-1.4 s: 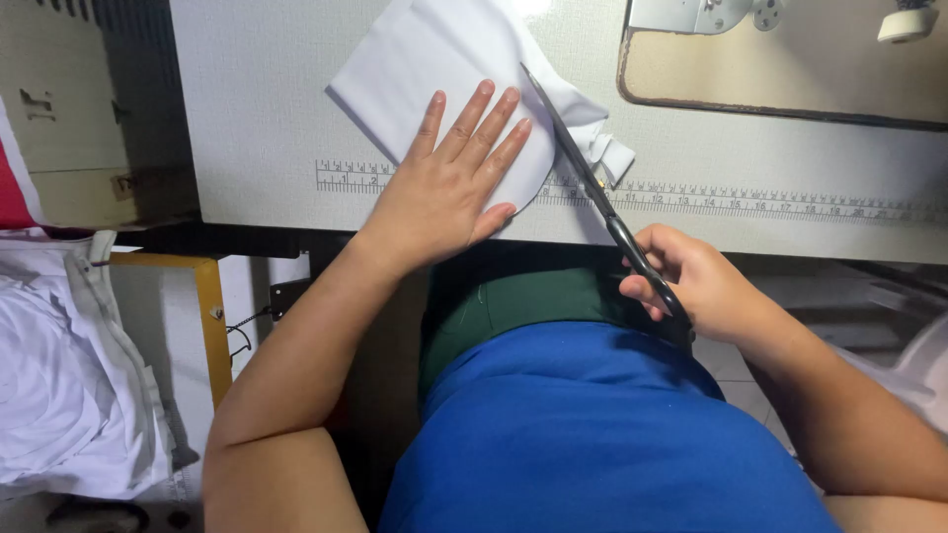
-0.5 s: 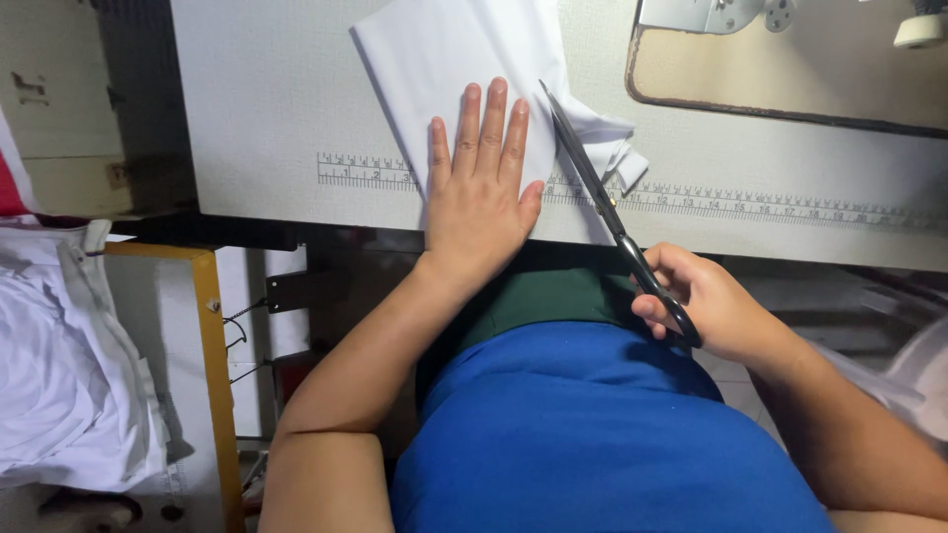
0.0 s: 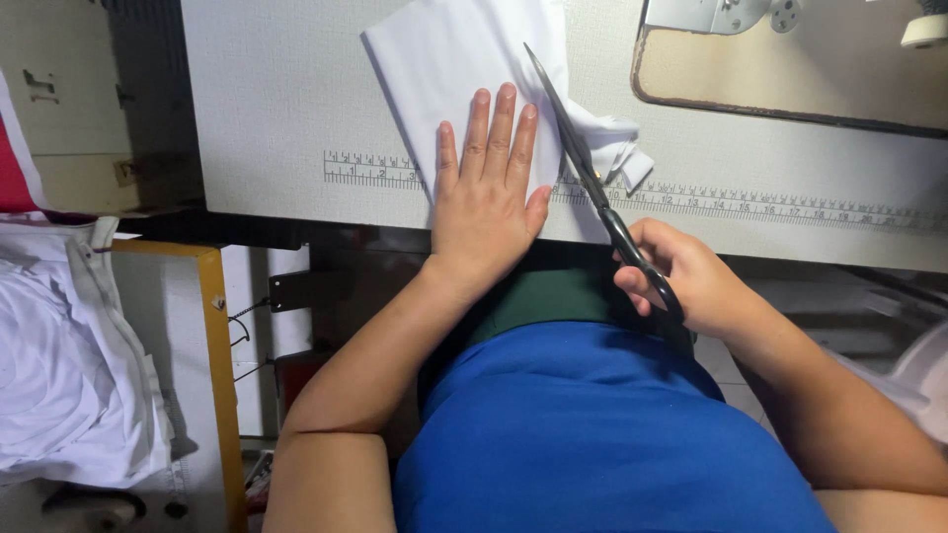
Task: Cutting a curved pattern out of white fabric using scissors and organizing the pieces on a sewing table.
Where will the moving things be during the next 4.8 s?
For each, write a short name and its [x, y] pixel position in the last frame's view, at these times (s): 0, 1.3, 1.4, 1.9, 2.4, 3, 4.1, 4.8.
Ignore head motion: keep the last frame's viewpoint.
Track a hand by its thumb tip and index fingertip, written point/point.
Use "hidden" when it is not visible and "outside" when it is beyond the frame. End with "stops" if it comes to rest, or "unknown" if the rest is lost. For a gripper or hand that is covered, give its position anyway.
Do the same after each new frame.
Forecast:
black tailor scissors: [598, 195] [599, 199] [605, 204] [612, 212] [591, 193] [608, 203] [588, 192] [589, 187]
white double-circle fabric piece: [471, 81] [481, 98] [483, 98] [484, 102] [479, 110] [474, 117] [464, 129] [463, 132]
left hand: [549, 187]/[532, 106] [508, 230]/[535, 148] [503, 231]/[533, 153] [514, 185]/[520, 104] [521, 190]/[520, 105] [513, 202]/[524, 119] [498, 212]/[520, 135] [497, 212]/[522, 134]
right hand: [615, 272]/[620, 263] [626, 284]/[634, 270] [632, 291]/[644, 274] [637, 304]/[648, 284] [611, 275]/[628, 260] [632, 291]/[649, 273] [607, 281]/[630, 258] [616, 274]/[642, 255]

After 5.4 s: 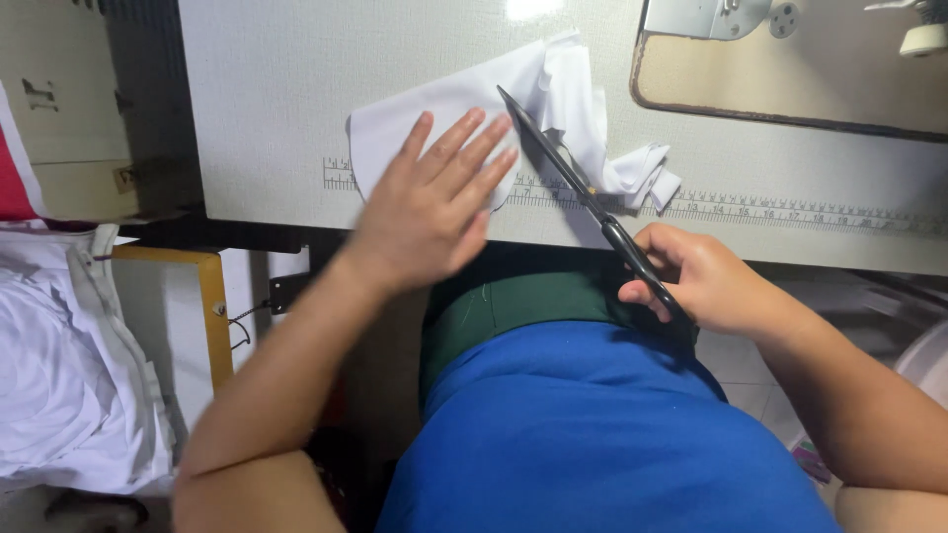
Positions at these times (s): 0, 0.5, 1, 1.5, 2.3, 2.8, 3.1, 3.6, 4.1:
black tailor scissors: [592, 204] [575, 191] [585, 189] [596, 194] [593, 188] [594, 190] [597, 187] [586, 186] [586, 181]
left hand: [494, 214]/[519, 152] [507, 204]/[502, 126] [502, 209]/[506, 131] [491, 221]/[507, 143] [474, 223]/[503, 153] [458, 225]/[499, 162] [457, 234]/[500, 170] [472, 210]/[476, 127] [472, 209]/[479, 127]
right hand: [619, 292]/[638, 278] [602, 277]/[617, 257] [617, 277]/[637, 258] [633, 284]/[651, 264] [631, 272]/[649, 253] [631, 275]/[649, 255] [638, 274]/[656, 254] [625, 273]/[644, 253] [615, 286]/[651, 245]

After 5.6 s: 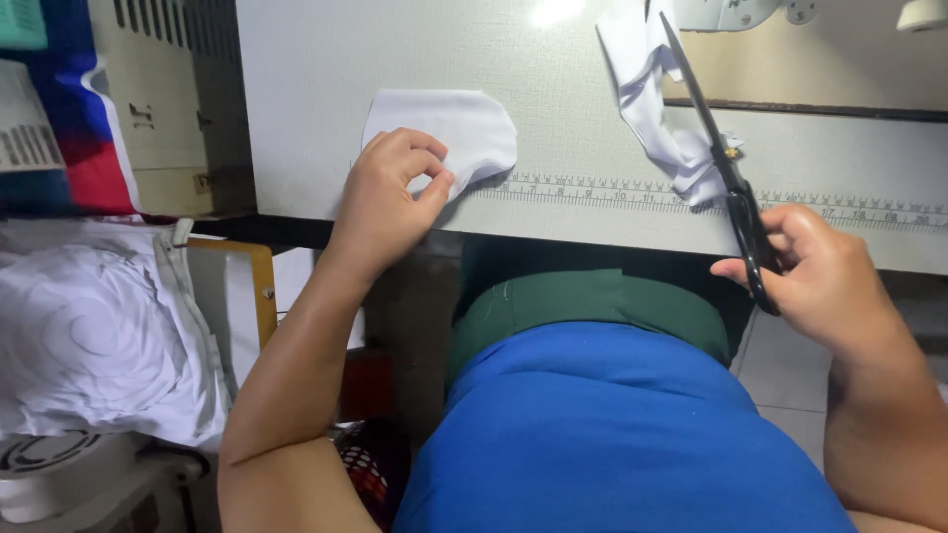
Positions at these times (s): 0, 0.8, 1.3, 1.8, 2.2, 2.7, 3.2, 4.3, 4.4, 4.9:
black tailor scissors: [724, 166] [864, 134] [872, 124] [880, 112] [907, 105] stops
white double-circle fabric piece: [444, 136] [445, 111] [405, 87] [473, 68] [490, 87] [490, 87] [490, 87] [510, 97] [513, 106] [534, 126]
white fabric offcut strip: [652, 118] [648, 115] [648, 115] [648, 115] [648, 115] [715, 130] outside stops
round white fabric template: hidden hidden hidden hidden [454, 59] [445, 54] [431, 41] outside outside outside
left hand: [446, 174]/[438, 186] outside/[372, 18] [309, 4]/outside outside [380, 37]/outside [475, 109]/[472, 115] [477, 97]/[463, 97] outside outside [565, 160]/[563, 74]
right hand: [716, 273]/[752, 239] [838, 240]/[901, 195] unknown

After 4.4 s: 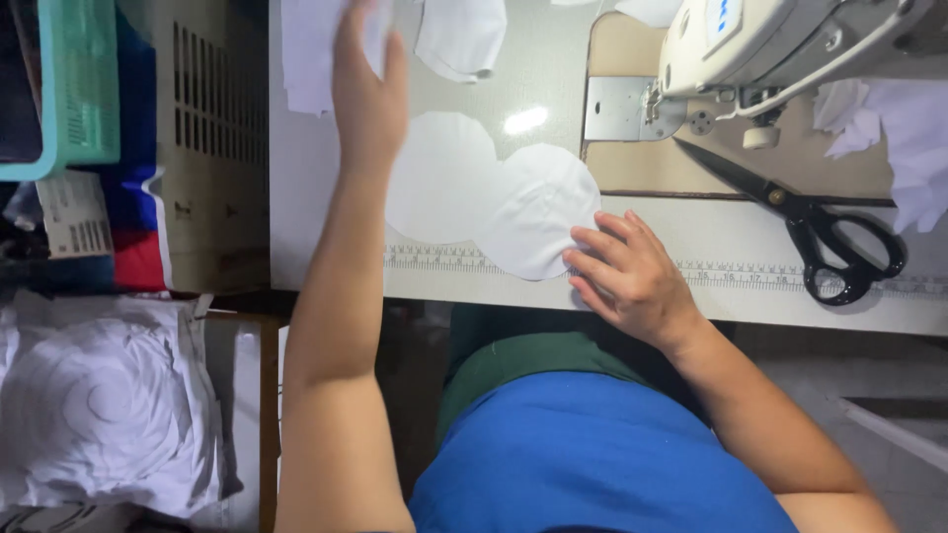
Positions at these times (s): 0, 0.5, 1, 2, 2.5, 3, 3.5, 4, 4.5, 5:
black tailor scissors: [776, 197] [776, 197] [776, 197] [804, 180] [806, 187] [814, 188] stops
white double-circle fabric piece: [489, 195] [508, 210] [516, 227] stops
folded white fabric rectangle: [314, 56] [314, 56] [314, 56] [344, 61] outside outside stops
bunch of small white fabric scraps: hidden hidden hidden hidden [373, 84] [395, 83] [409, 120] [571, 212] [570, 210] [575, 224]
left hand: [388, 37]/[371, 4] [533, 237]/[526, 172] [509, 230]/[478, 173] [385, 120]/[387, 116] outside [419, 114]/[393, 66] [412, 123]/[410, 114] [517, 209]/[524, 181] [546, 238]/[555, 225] [551, 255]/[564, 238]
right hand: [573, 277]/[570, 255] [589, 263]/[596, 249] [636, 260]/[635, 225] [801, 217]/[825, 184] [831, 239]/[848, 215] [783, 261]/[774, 243] [697, 267]/[685, 255] [698, 262]/[684, 244] [587, 251]/[580, 229] [604, 267]/[593, 245]

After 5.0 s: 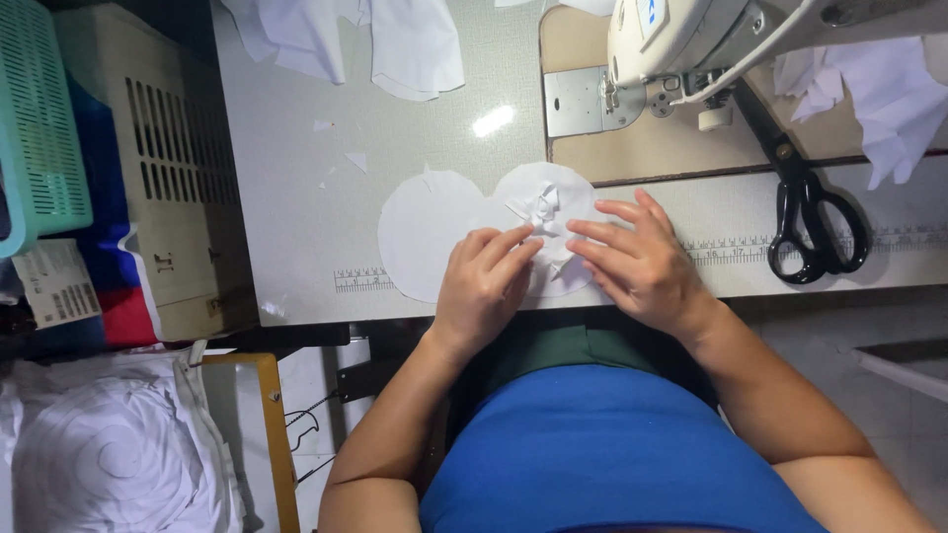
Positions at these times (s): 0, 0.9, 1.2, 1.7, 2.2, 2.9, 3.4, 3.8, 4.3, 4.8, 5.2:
bunch of small white fabric scraps: [548, 227] [540, 234] [535, 234] [533, 240] [524, 241] [520, 242] [525, 246] [522, 252] [541, 266] [560, 251] [602, 232]
left hand: [529, 260]/[540, 242] [509, 247]/[526, 221] [509, 240]/[519, 209] [424, 181]/[422, 179] [342, 165]/[340, 164] [364, 166]/[349, 153] [296, 175]/[296, 172] [332, 176]/[336, 171] [534, 220]/[545, 218] [519, 231]/[529, 216] [533, 224]/[529, 197]
right hand: [582, 266]/[569, 245] [575, 245]/[557, 239] [596, 237]/[560, 241] [600, 232]/[568, 240] [598, 234]/[567, 241] [595, 233]/[567, 239] [599, 233]/[567, 238] [603, 235]/[568, 238] [617, 237]/[572, 225] [616, 228]/[574, 241] [713, 190]/[676, 191]

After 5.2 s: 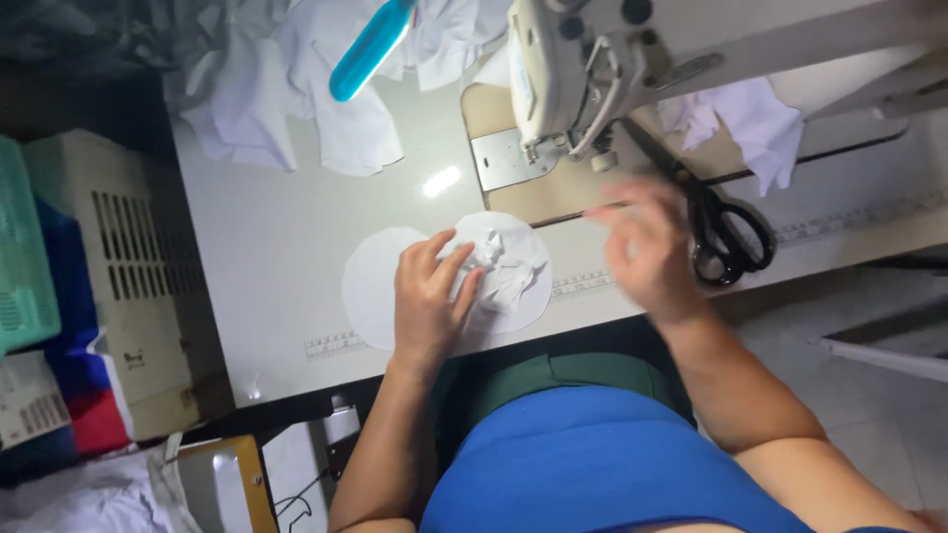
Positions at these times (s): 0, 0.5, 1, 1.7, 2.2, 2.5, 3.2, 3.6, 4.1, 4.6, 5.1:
black tailor scissors: [684, 178] [684, 178] [684, 178] [711, 233] [896, 230] [716, 330] [618, 324] [638, 319] [667, 322] [760, 263] [660, 343]
large irregular white fabric scrap: [761, 127] [752, 119] [699, 165] [664, 214] [665, 233] [666, 232] [675, 235] [683, 236] [683, 236] [736, 215] [679, 249]
left hand: [479, 269]/[471, 246] [441, 275]/[431, 232] [541, 277]/[568, 257] [534, 260]/[538, 220] [519, 228]/[530, 185] [524, 229]/[548, 185] [564, 312]/[551, 202] [553, 321]/[530, 213] [472, 255]/[486, 228] [585, 259]/[618, 223] [528, 268]/[555, 231]
right hand: [625, 218]/[595, 223] [755, 140]/[763, 131] [635, 251]/[625, 246] [713, 262]/[732, 225] [929, 323]/outside [783, 435]/[759, 362] [738, 383]/[633, 367] [698, 388]/[667, 370] [732, 382]/[722, 379] [785, 341]/[790, 337] [767, 425]/[699, 405]

